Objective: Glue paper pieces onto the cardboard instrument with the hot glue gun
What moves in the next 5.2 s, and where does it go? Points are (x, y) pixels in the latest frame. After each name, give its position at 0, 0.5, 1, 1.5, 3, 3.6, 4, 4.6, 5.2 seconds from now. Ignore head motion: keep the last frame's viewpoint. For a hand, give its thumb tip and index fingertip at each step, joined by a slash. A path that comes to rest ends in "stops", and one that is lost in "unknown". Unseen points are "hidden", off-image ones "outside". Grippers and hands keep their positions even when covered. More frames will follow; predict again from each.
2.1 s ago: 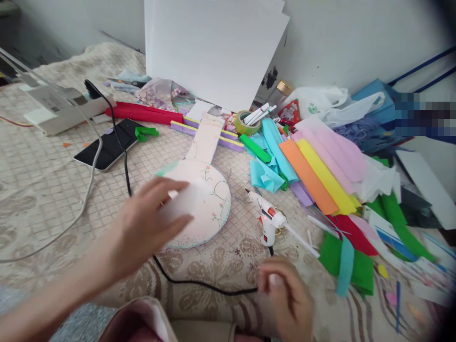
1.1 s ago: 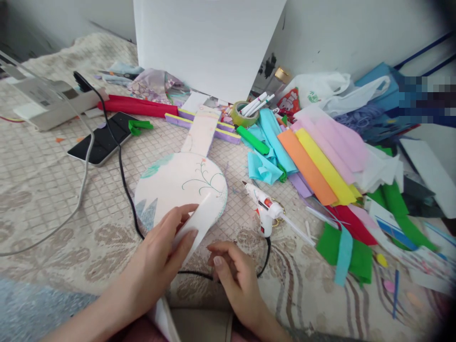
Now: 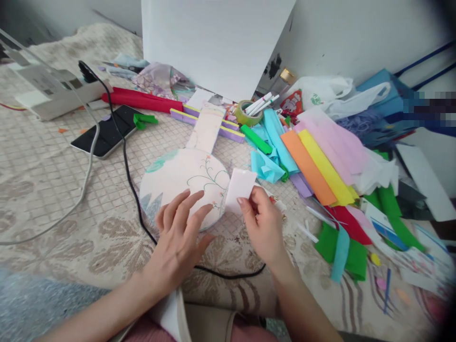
white rectangular paper strip: (239, 192) (230, 189) (226, 189) (241, 190) (246, 239) (254, 237) (247, 237) (241, 236) (232, 230)
round painted cardboard instrument: (190, 180) (190, 180) (190, 180) (190, 180) (190, 180) (190, 180) (190, 180) (178, 175) (176, 176)
left hand: (206, 228)/(211, 209) (197, 224)/(208, 207) (196, 224)/(208, 206) (197, 224)/(208, 205) (202, 224)/(212, 211) (201, 223)/(212, 211) (200, 224)/(211, 211) (184, 219)/(196, 206) (221, 255)/(231, 229)
right hand: (242, 199)/(239, 196) (235, 194)/(230, 187) (233, 195)/(227, 186) (245, 201)/(242, 187) (236, 245)/(239, 235) (241, 240)/(247, 229) (237, 240)/(242, 230) (246, 253)/(238, 228) (255, 254)/(249, 237)

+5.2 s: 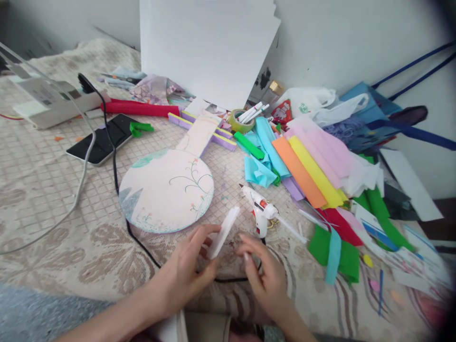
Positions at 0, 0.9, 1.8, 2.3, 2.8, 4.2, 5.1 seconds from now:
white rectangular paper strip: (224, 234) (224, 240) (219, 246) stops
white hot glue gun: (259, 207) (281, 188) (241, 184) (240, 184) (244, 183) (128, 127) (138, 137)
gold-handled scissors: (270, 223) (270, 223) (270, 223) (270, 223) (270, 223) (270, 223) (268, 204)
left hand: (214, 259)/(224, 233) (208, 259)/(222, 246) (205, 263)/(219, 249) (203, 265)/(213, 250) (172, 240)/(182, 226) (132, 154)/(130, 148) (136, 158)/(129, 148)
right hand: (248, 258)/(242, 240) (265, 208)/(266, 204) (240, 207)/(240, 195) (240, 206)/(243, 201) (243, 205)/(243, 202) (250, 208)/(241, 211) (276, 216)/(274, 212)

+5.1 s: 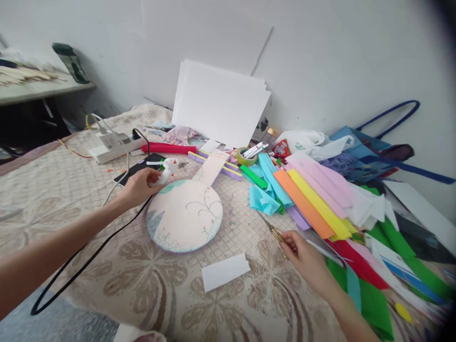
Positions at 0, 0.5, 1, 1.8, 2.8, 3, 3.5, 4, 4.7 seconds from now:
gold-handled scissors: (274, 231) (247, 238) (230, 232) (227, 229) (227, 227) (233, 221) (263, 238) (264, 246) (244, 237)
left hand: (163, 186)/(158, 178) (158, 186)/(156, 184) (156, 184)/(157, 185) (157, 185)/(159, 186) (160, 190)/(160, 186) (160, 190)/(160, 186) (174, 210)/(176, 200) (216, 242)/(215, 248) (210, 257)/(213, 256)
right hand: (282, 244)/(281, 240) (255, 245)/(254, 237) (235, 234)/(239, 226) (231, 231)/(235, 223) (230, 223)/(232, 221) (235, 224)/(238, 219) (262, 245)/(266, 242) (266, 255)/(268, 247) (235, 251)/(238, 248)

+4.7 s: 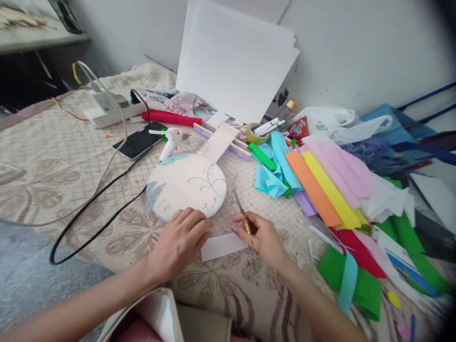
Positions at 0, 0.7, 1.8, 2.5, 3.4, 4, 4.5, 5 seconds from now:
white rectangular paper strip: (224, 246) (224, 246) (224, 246) (224, 246) (224, 246) (224, 246) (287, 265) (282, 239)
round painted cardboard instrument: (191, 181) (191, 181) (211, 215) (210, 214) (208, 213) (216, 215) (235, 216) (221, 230)
gold-handled scissors: (244, 216) (296, 188) (274, 211) (261, 260) (257, 256) (270, 267) (339, 275) (320, 247)
left hand: (208, 232)/(211, 230) (159, 200)/(160, 190) (165, 204)/(167, 195) (200, 168)/(200, 169) (207, 164)/(207, 167) (208, 168)/(208, 171) (207, 169)/(207, 173) (216, 180)/(216, 181)
right hand: (234, 228)/(237, 226) (272, 189)/(270, 199) (259, 211)/(254, 209) (257, 257)/(249, 236) (259, 255)/(248, 233) (274, 264)/(260, 242) (307, 275)/(303, 257) unknown

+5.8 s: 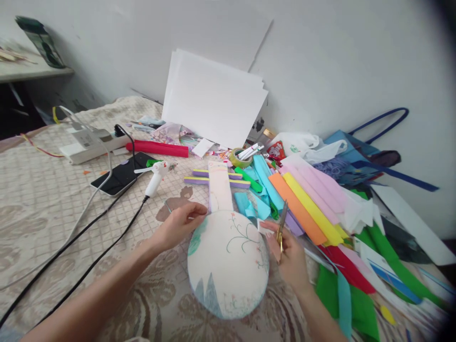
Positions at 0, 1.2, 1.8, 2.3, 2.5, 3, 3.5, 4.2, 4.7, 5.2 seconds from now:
white rectangular paper strip: (265, 228) (258, 241) stops
white hot glue gun: (157, 174) (157, 174) (157, 174) (157, 174) (157, 173) (159, 172) (197, 182) (211, 185) stops
gold-handled scissors: (281, 231) (247, 200) (250, 200) (254, 202) (254, 203) (257, 220) hidden hidden hidden hidden
left hand: (205, 217)/(207, 214) (201, 218)/(204, 218) (201, 218)/(204, 218) (188, 208)/(185, 217) (164, 195)/(152, 191) (165, 184)/(158, 179) (205, 197)/(198, 194) (218, 200)/(208, 200) stops
right hand: (266, 235)/(262, 225) (236, 205)/(236, 206) (239, 204)/(238, 205) (244, 206)/(242, 206) (244, 208)/(242, 208) (257, 227)/(260, 225) (256, 218)/(250, 215) (235, 203)/(237, 208) stops

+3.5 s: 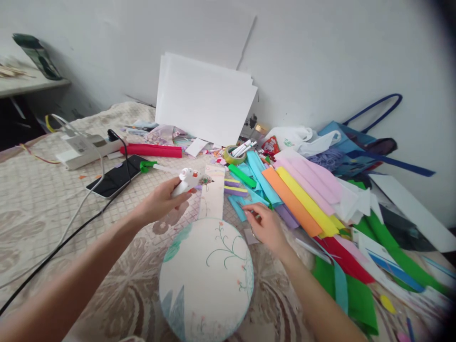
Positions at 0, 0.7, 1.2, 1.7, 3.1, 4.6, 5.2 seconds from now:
white hot glue gun: (188, 181) (204, 182) (205, 181) (205, 182) (210, 186) (220, 185) (219, 185)
left hand: (193, 193)/(188, 191) (206, 195)/(198, 196) (208, 195)/(199, 195) (208, 196)/(199, 195) (210, 199)/(199, 198) (220, 195)/(210, 195) (219, 195)/(209, 193)
right hand: (247, 212)/(242, 210) (227, 199)/(229, 204) (224, 201)/(226, 203) (225, 201)/(227, 202) stops

